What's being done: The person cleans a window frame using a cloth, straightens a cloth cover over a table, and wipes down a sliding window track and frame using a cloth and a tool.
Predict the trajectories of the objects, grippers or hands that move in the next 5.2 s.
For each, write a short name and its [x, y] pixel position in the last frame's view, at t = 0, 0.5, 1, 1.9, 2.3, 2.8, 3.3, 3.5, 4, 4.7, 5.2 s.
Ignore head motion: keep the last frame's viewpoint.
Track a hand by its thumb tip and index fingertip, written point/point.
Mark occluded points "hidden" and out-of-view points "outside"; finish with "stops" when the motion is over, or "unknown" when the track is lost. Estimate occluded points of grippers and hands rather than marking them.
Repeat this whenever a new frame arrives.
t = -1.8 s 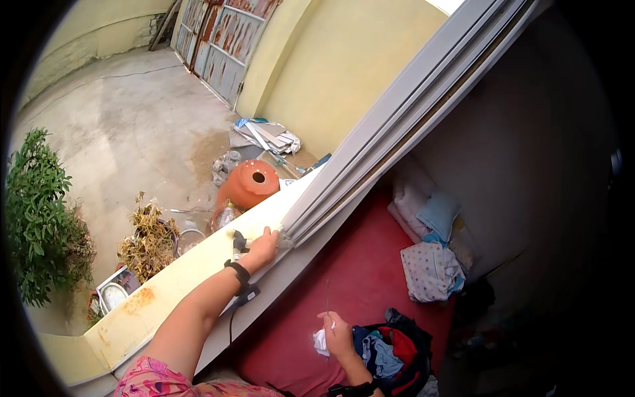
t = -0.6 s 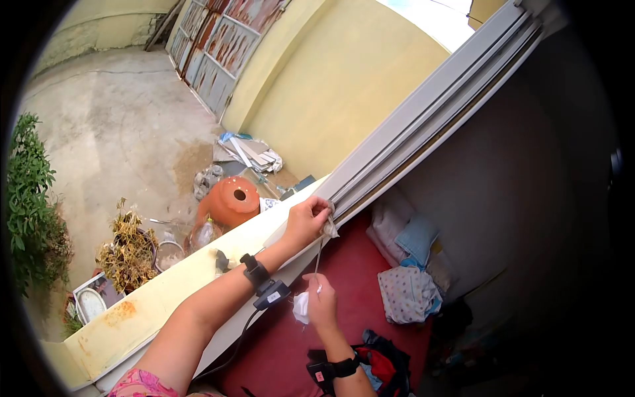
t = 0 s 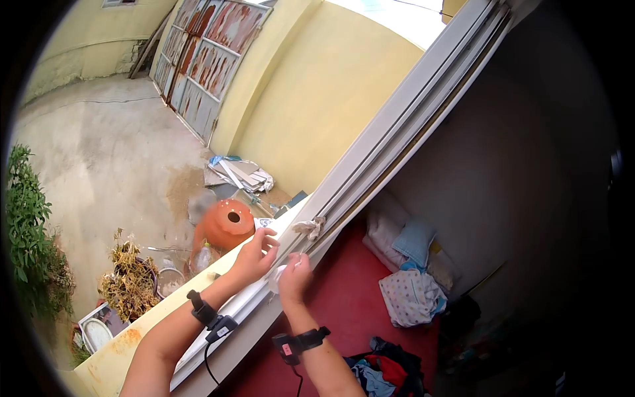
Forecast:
dirty grey-brown cloth: [310, 227] [312, 226] [307, 229] [311, 253] [306, 255] [305, 254] [284, 293] [276, 308] [289, 302] [332, 232] [355, 202]
crumpled white wipe: [278, 277] [279, 277] [290, 286] [293, 325] [291, 304] [294, 284] [310, 271] [306, 289] [304, 347] [315, 283] [333, 232]
thin metal tool: [301, 252] [300, 248] [307, 256] [306, 294] [307, 275] [310, 266] [324, 252] [325, 262] [318, 322] [328, 257] [357, 213]
left hand: [274, 250]/[272, 235] [243, 279]/[243, 270] [295, 246]/[292, 231] [303, 260]/[303, 254] [303, 264]/[302, 255] [292, 286]/[292, 274] [306, 270]/[303, 271] [277, 284]/[274, 279] [289, 303]/[285, 298] [326, 236]/[325, 232] [300, 251]/[302, 243]
right hand: [296, 255]/[291, 255] [298, 253]/[293, 252] [303, 259]/[300, 260] [302, 301]/[299, 300] [303, 280]/[301, 281] [302, 263]/[298, 267] [314, 247]/[315, 255] [316, 267]/[315, 273] [313, 327]/[309, 331] [328, 255]/[324, 258] [354, 209]/[353, 212]

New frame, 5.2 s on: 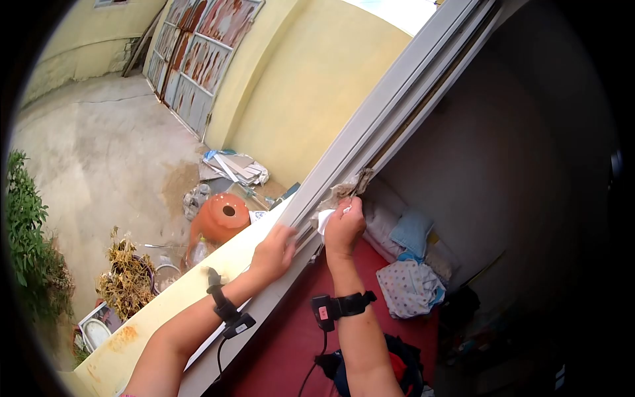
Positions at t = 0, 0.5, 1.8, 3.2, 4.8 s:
dirty grey-brown cloth: [346, 191] [422, 99] [303, 239] [275, 270] hidden
crumpled white wipe: [324, 221] [411, 125] [283, 268] [277, 284] hidden
thin metal tool: [349, 201] [411, 155] [302, 250] [285, 298] hidden
left hand: [291, 242]/[293, 234] [269, 278]/[273, 268] [220, 315]/[225, 310] unknown
right hand: [346, 198]/[345, 201] [432, 99]/[428, 106] [293, 257]/[298, 256] [282, 272]/[282, 276] unknown

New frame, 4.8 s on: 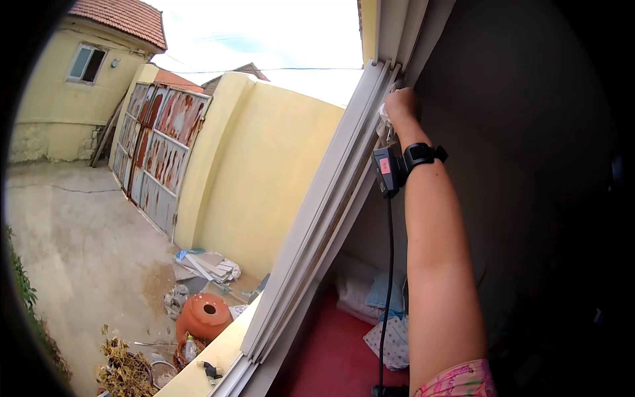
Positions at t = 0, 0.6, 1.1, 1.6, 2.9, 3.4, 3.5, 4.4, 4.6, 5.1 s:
dirty grey-brown cloth: hidden [364, 157] [373, 147] [318, 256] [289, 360] [272, 361] [268, 362] [256, 367] [264, 377] [266, 351]
crumpled white wipe: hidden [357, 172] [369, 138] [305, 289] [304, 387] [313, 389] [310, 390] outside outside outside
thin metal tool: hidden [362, 195] [377, 163] [313, 312] [311, 366] [309, 367] [306, 367] [271, 378] [278, 369] [297, 341]

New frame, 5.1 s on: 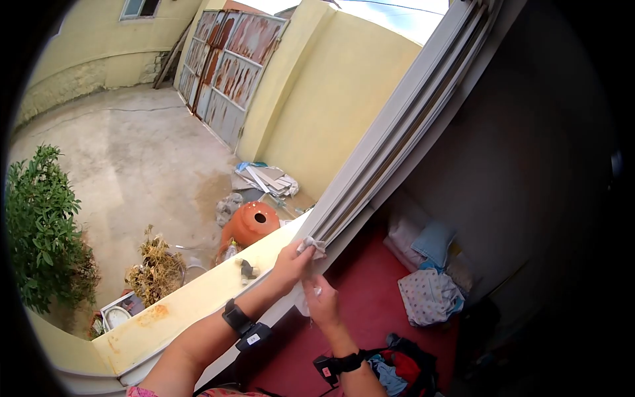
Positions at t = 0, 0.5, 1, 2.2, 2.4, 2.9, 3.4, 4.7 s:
dirty grey-brown cloth: [313, 248] [380, 184] [407, 136] [450, 83] [429, 118] [383, 178] [471, 48] [344, 227]
crumpled white wipe: [303, 304] [361, 238] [374, 175] [394, 153] [397, 149] [348, 216] [446, 80] [315, 259]
thin metal tool: [346, 244] [378, 212] [394, 161] [440, 100] [415, 135] [432, 117] [449, 100] hidden
left hand: [314, 246]/[320, 245] [364, 214]/[360, 191] [289, 311]/[291, 292] [258, 310]/[262, 295] [255, 311]/[260, 296] [247, 314]/[251, 299] [249, 312]/[253, 298] [243, 324]/[247, 313]
right hand: [306, 280]/[306, 281] [372, 223]/[381, 207] [391, 164]/[400, 153] [428, 107]/[440, 105] [401, 153]/[419, 139] [356, 210]/[374, 193] [458, 70]/[462, 66] [322, 257]/[337, 239]

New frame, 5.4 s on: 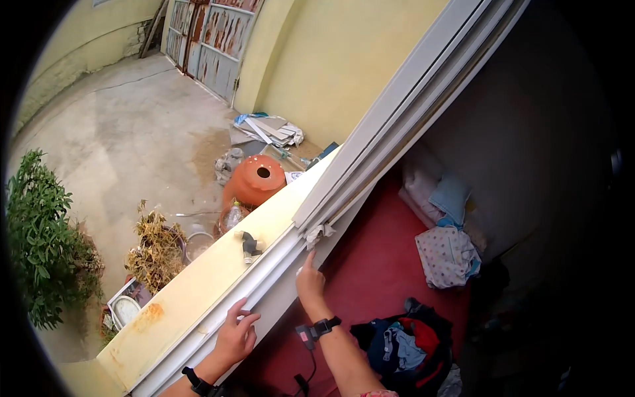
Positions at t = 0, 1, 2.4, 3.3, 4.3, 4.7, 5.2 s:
dirty grey-brown cloth: [319, 234] [294, 253] [379, 211] [358, 265] [307, 302] [297, 287] [299, 282]
crumpled white wipe: [299, 272] [302, 315] [368, 298] [383, 300] hidden hidden [327, 303]
thin metal tool: hidden [300, 284] [373, 273] [326, 327] [249, 353] [261, 349] [256, 350]
left hand: [250, 328]/[257, 318] [289, 268]/[281, 247] [381, 223]/[379, 209] [358, 273]/[364, 269] [292, 301]/[299, 284] [281, 280]/[296, 277] [295, 295]/[302, 274]
right hand: [302, 270]/[316, 252] [302, 302]/[301, 289] [377, 287]/[390, 268] [385, 293]/[385, 305] [334, 312]/[337, 310] [297, 310]/[290, 303] [321, 284]/[326, 286]

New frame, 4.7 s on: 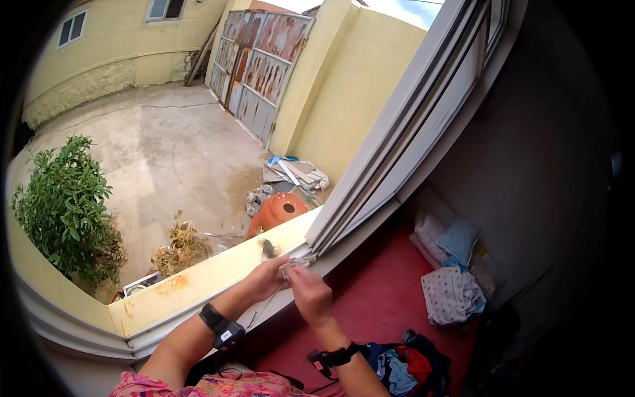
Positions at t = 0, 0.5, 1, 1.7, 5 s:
left hand: [288, 256]/[298, 258] [295, 268]/[303, 258] [294, 261]/[296, 261] [294, 263]/[299, 269] unknown
right hand: [295, 279]/[290, 270] [315, 265]/[319, 269] [319, 259]/[321, 259] [313, 254]/[312, 252] unknown

